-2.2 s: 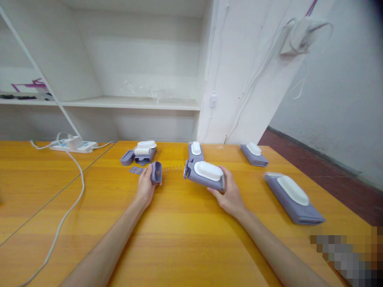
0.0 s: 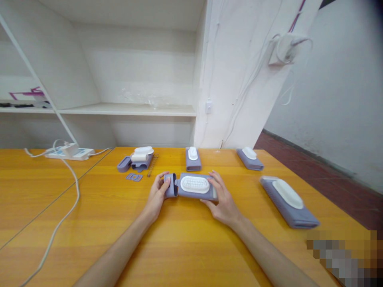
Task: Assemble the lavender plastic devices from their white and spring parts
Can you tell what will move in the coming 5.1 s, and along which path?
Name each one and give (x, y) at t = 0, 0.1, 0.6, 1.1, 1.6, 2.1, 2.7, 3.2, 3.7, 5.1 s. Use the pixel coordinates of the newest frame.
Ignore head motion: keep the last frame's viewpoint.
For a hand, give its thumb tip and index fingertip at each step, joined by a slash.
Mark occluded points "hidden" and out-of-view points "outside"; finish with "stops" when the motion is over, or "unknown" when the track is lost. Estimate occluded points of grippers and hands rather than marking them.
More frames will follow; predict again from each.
lavender device body with white brush: (196, 187) (196, 187) (196, 186) (195, 187) (195, 186) (194, 189) (194, 190) (193, 188) (194, 186) (189, 197)
lavender end cap: (170, 186) (170, 185) (169, 183) (168, 183) (169, 184) (169, 185) (172, 186) (173, 186) (176, 185) (178, 214)
left hand: (170, 178)/(169, 173) (170, 178)/(169, 173) (168, 177)/(167, 172) (170, 177)/(168, 172) (168, 177)/(169, 173) (174, 181)/(171, 173) (179, 188)/(171, 172) (186, 195)/(172, 174) (187, 193)/(173, 173) (187, 206)/(183, 184)

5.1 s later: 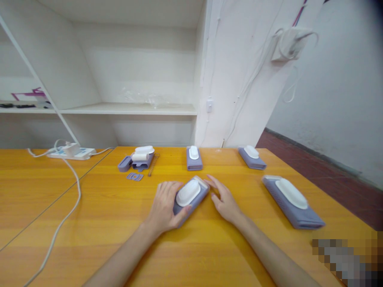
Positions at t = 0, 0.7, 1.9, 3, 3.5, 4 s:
lavender device body with white brush: (190, 197) (178, 197) (104, 206) stops
lavender end cap: (178, 216) hidden (95, 228) stops
white oval brush: (145, 149) (145, 149) (145, 149) (153, 149) (160, 156) (185, 172)
left hand: (188, 206)/(184, 184) (184, 221)/(190, 208) (136, 179)/(131, 174) (158, 150)/(149, 148) (163, 158)/(156, 152) (189, 178)/(185, 169)

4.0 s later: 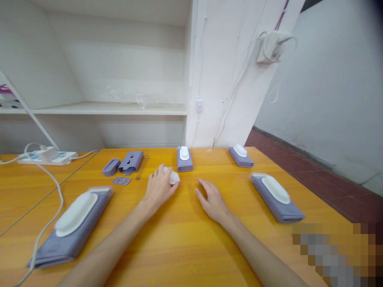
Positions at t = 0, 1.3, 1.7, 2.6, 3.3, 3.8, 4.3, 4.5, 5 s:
white oval brush: (172, 175) (158, 179) stops
white roller insert: (123, 161) (123, 161) (123, 161) (123, 161) (149, 175) (167, 186) (190, 200) (204, 185) (218, 184)
clear plastic cap: hidden (160, 187) hidden hidden hidden (167, 188) (188, 198) (204, 186) (219, 182)
lavender device body with keyhole slots: (132, 162) (134, 159) (174, 165) (197, 188) (194, 191) (194, 190) (197, 186) (191, 192) (187, 190)
left hand: (178, 181)/(173, 171) (140, 160)/(127, 156) (174, 174)/(166, 158) (189, 202)/(186, 185) (169, 187)/(170, 179) (174, 188)/(168, 176) (191, 208)/(190, 193) (196, 211)/(191, 184) (187, 202)/(181, 187)
right hand: (199, 190)/(196, 180) (198, 190)/(196, 180) (200, 189)/(200, 174) (208, 183)/(207, 176) (196, 194)/(195, 185) (195, 197)/(192, 183) (189, 205)/(188, 187) (204, 190)/(206, 173) (223, 175)/(216, 175)

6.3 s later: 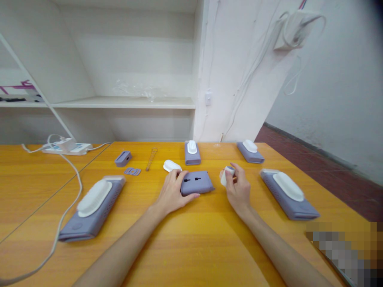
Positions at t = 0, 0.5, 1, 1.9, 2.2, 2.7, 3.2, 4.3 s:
white roller insert: (226, 176) (213, 181) (211, 181) (210, 181) (210, 181) (210, 182) (209, 182) (208, 179)
left hand: (197, 195)/(190, 173) (190, 194)/(187, 172) (190, 195)/(188, 171) (190, 194)/(188, 171) (191, 195)/(188, 171) (191, 195)/(188, 171) (189, 194)/(187, 170) (188, 191)/(185, 170)
right hand: (228, 172)/(230, 164) (218, 174)/(215, 170) (211, 177)/(212, 170) (210, 177)/(209, 173) (210, 176)/(209, 171) (210, 177)/(208, 171) (210, 185)/(207, 171) (210, 183)/(205, 171)

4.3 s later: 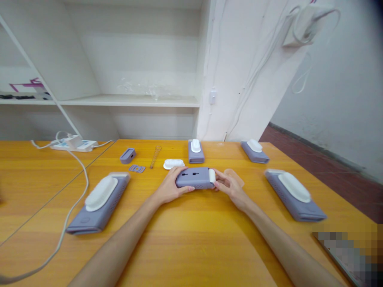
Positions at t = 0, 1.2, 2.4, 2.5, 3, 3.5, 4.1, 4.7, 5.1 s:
white roller insert: (212, 178) (212, 180) (211, 173) (210, 173) (204, 162) (209, 168) (214, 178) (214, 178) (217, 182)
clear plastic cap: (235, 179) (235, 179) (235, 179) (235, 179) (228, 175) (215, 184) (218, 179) (217, 178) (219, 183)
lavender device body with keyhole slots: (193, 178) (194, 179) (193, 174) (193, 174) (188, 167) (192, 172) (196, 178) (196, 177) (198, 181)
left hand: (192, 189)/(190, 168) (193, 191)/(190, 168) (193, 188)/(188, 166) (193, 187)/(187, 166) (190, 179)/(181, 161) (192, 184)/(186, 162) (195, 192)/(191, 167) (194, 191)/(190, 166) (196, 195)/(194, 169)
right hand: (215, 182)/(209, 170) (206, 191)/(210, 171) (208, 188)/(212, 167) (210, 185)/(211, 172) (226, 182)/(229, 166) (211, 185)/(222, 163) (220, 174)/(222, 179) (226, 173)/(222, 182) (225, 174)/(224, 189)

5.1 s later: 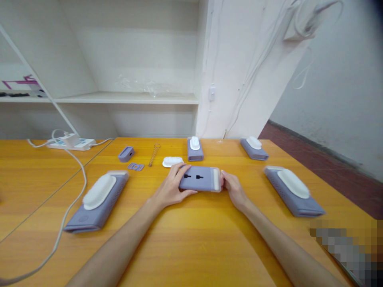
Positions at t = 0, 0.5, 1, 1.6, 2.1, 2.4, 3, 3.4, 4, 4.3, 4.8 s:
white roller insert: (216, 179) (215, 180) (215, 180) (212, 179) (213, 172) (213, 176) (216, 176) (219, 174) (219, 173) (218, 174) (215, 175)
clear plastic cap: (218, 180) (217, 180) (218, 180) (213, 179) (216, 173) (215, 176) (218, 177) (221, 177) (220, 177) (220, 177) (224, 176)
left hand: (195, 192)/(193, 166) (196, 193)/(193, 167) (197, 192)/(193, 168) (182, 167)/(184, 172) (196, 185)/(187, 166) (196, 188)/(190, 165) (194, 189)/(194, 166) (199, 195)/(197, 169) (201, 197)/(197, 170) (200, 198)/(197, 170) (197, 192)/(193, 167)
right hand: (224, 171)/(223, 186) (219, 175)/(217, 184) (206, 192)/(211, 180) (204, 186)/(212, 184) (214, 177)/(219, 173) (208, 186)/(211, 168) (210, 178)/(213, 165) (214, 173)/(214, 164) (217, 171)/(214, 163) (217, 171)/(215, 164) (226, 168)/(220, 162)

